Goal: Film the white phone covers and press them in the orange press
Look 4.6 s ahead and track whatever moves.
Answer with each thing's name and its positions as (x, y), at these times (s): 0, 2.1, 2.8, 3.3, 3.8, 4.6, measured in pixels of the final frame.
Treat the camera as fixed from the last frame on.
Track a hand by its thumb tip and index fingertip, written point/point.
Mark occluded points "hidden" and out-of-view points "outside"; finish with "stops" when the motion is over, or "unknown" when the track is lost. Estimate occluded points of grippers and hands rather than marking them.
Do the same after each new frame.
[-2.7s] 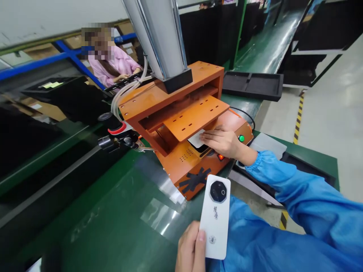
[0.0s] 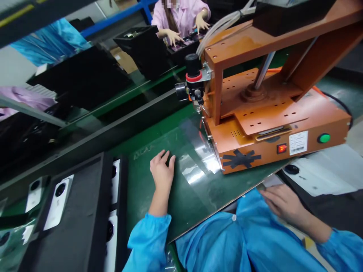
white phone cover: (58, 202) (58, 202) (54, 198) (68, 192) (113, 192) (197, 192)
right hand: (268, 196)/(262, 195) (193, 187)/(196, 187) (193, 191)/(193, 189) (192, 191)/(192, 191) (188, 168)/(191, 171) (184, 181)/(185, 184)

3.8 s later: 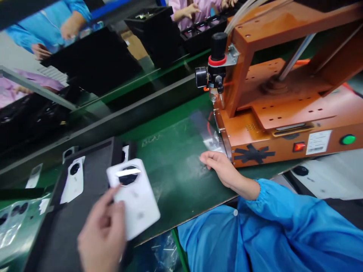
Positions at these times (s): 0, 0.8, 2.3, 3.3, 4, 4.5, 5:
white phone cover: (288, 127) (288, 127) (288, 127) (288, 127) (288, 127) (281, 135) (258, 205)
white phone cover: (119, 176) (202, 184) (202, 184) (308, 203) (360, 179) (331, 129) (280, 118)
right hand: (199, 159)/(201, 162) (192, 172)/(193, 175) (193, 167)/(193, 166) (357, 233)/(343, 222) outside (349, 148)/(343, 136) (292, 123)/(279, 118)

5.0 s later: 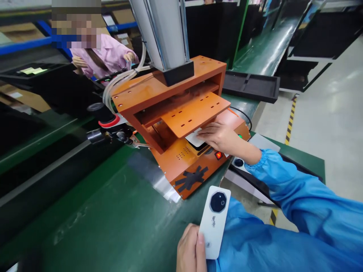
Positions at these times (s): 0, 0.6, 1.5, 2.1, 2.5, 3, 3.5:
white phone cover: (215, 221) (212, 188) (254, 166) (242, 162) (243, 163) (241, 166) (241, 166)
white phone cover: (196, 138) (205, 144) stops
clear plastic film strip: hidden hidden hidden (157, 184) (161, 189) (153, 213) (144, 222)
left hand: (199, 233)/(206, 242) (196, 201)/(198, 201) (232, 230)/(235, 221) (172, 187)/(162, 177) (169, 186)/(163, 180) (168, 234)/(159, 219) (144, 260)/(145, 248)
right hand: (203, 141)/(196, 138) (249, 150)/(246, 140) (255, 168)/(255, 168) (246, 165)/(247, 160) (246, 165)/(248, 156) (200, 239)/(192, 242) (179, 230)/(180, 231)

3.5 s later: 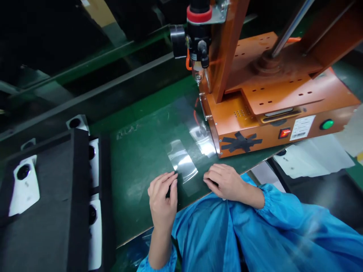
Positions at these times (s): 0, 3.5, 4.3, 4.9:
small stack of white phone covers: hidden (62, 121) (96, 109) (110, 104)
left hand: (175, 183)/(178, 176) (190, 181)/(177, 164) unknown

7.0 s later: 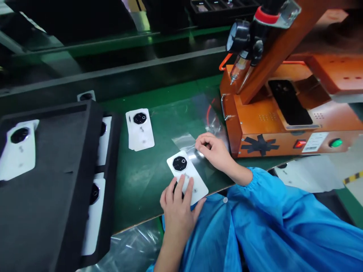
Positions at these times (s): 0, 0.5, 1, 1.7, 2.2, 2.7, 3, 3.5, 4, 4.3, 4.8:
white phone cover: (290, 104) (290, 104) (290, 104) (290, 104) (290, 104) (290, 104) (296, 120) (286, 119) (294, 122) (300, 126) (296, 116)
white phone cover: (188, 177) (190, 176) (190, 176) (189, 177) (187, 177) (266, 183) (337, 172) (323, 153) (333, 154) (334, 157) (306, 118)
right hand: (197, 147)/(198, 151) (182, 159)/(183, 162) (182, 157)/(182, 160) (183, 157)/(183, 159) (186, 162)/(186, 153) (321, 210)/(294, 203) outside (362, 181)/(353, 171) (357, 177)/(359, 169) (359, 182)/outside (344, 133)/(336, 124)

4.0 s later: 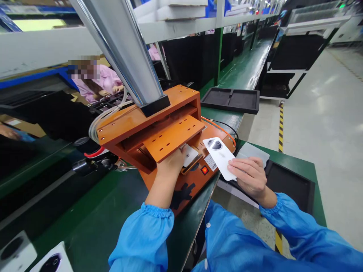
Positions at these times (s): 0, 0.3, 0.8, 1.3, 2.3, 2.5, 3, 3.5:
white phone cover: (189, 155) (192, 156) (171, 165) (166, 167) (192, 237) (204, 233) (199, 226) (225, 218)
white phone cover: (222, 158) (226, 158) (192, 148) (182, 150) (177, 158) (178, 156) (183, 160) (183, 160)
left hand: (189, 145)/(182, 145) (204, 161)/(192, 149) (191, 216)/(181, 194) (178, 182)/(170, 167) (184, 236)/(191, 234) (190, 226)/(196, 227) (190, 219)/(192, 225) (247, 244)/(248, 236)
right hand: (234, 171)/(226, 170) (239, 172)/(231, 170) (204, 155)/(195, 154) (193, 146)/(185, 146) (187, 165)/(181, 158) (196, 163)/(191, 153) (229, 160)/(222, 151) unknown

